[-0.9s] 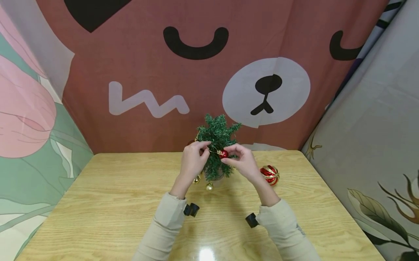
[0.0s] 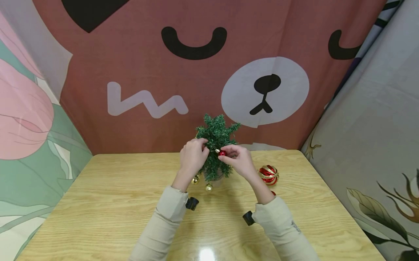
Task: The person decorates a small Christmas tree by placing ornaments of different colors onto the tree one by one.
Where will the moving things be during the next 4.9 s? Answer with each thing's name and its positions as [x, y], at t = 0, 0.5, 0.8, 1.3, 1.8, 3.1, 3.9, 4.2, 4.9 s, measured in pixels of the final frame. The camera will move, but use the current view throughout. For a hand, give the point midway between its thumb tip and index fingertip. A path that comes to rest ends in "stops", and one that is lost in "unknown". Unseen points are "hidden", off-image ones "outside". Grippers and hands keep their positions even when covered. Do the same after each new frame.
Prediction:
small red ball ornament: [223, 154] [220, 159] [216, 163] [209, 163] [207, 165] hidden hidden hidden hidden
left hand: [208, 144] [210, 145] [209, 146] [213, 142] [210, 145] [211, 148] [218, 157] [221, 161] [223, 167]
right hand: [222, 153] [219, 159] [216, 164] [207, 164] [206, 166] [222, 172] [246, 180] [253, 186] [266, 194]

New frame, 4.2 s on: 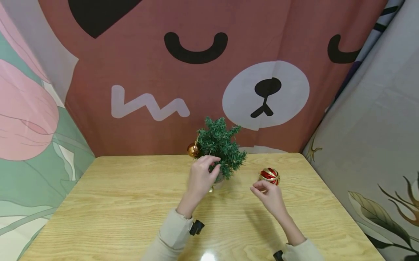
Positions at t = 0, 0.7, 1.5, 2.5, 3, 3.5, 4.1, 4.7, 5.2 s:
small red ball ornament: [272, 198] [272, 198] [271, 200] [271, 201] [270, 199] [265, 192] [259, 182] [253, 175] [247, 170]
right hand: [254, 188] [266, 196] [274, 198] [272, 200] [271, 198] [265, 190] [261, 181] [255, 174] [249, 169]

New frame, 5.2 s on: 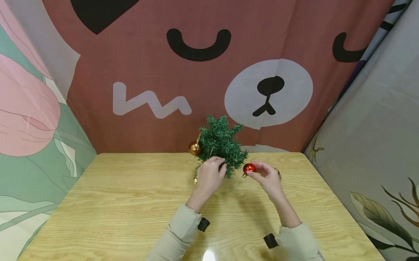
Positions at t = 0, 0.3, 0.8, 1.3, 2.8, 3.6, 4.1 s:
small red ball ornament: [249, 170] [246, 167] [244, 161] [241, 156] [241, 156] [241, 160] [242, 159]
right hand: [251, 168] [248, 166] [245, 160] [243, 154] stops

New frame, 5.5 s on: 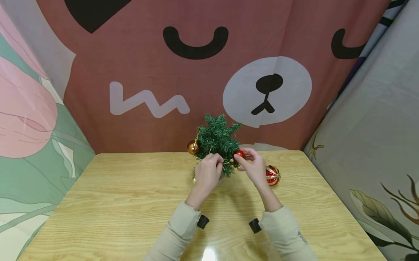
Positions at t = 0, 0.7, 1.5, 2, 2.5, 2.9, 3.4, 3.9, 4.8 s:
small red ball ornament: [240, 156] [240, 154] [238, 155] [237, 158] [235, 168] [235, 170] [233, 178] stops
left hand: [223, 161] [224, 160] [224, 160] [224, 161] [225, 160] [225, 160] [226, 158] [226, 156] [226, 151]
right hand: [239, 153] [239, 151] [237, 152] [236, 155] [234, 166] [235, 168] [241, 167] [246, 170] [261, 176]

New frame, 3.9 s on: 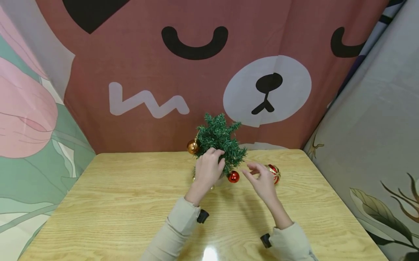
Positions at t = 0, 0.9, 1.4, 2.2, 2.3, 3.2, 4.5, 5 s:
left hand: [226, 156] [226, 150] [226, 147] [224, 138] stops
right hand: [246, 169] [261, 175] [271, 177] [278, 173] [278, 172] [276, 171] stops

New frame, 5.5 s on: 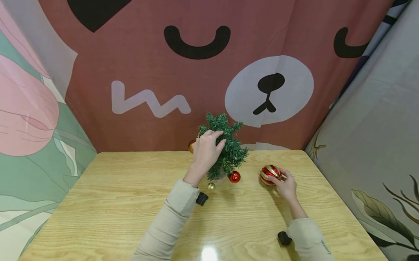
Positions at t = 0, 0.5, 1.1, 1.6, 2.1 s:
large red and gold striped ornament: [270, 175] [270, 170] [268, 161] [267, 152] [261, 146]
right hand: [276, 172] [276, 168] [277, 161] [277, 153] [271, 146]

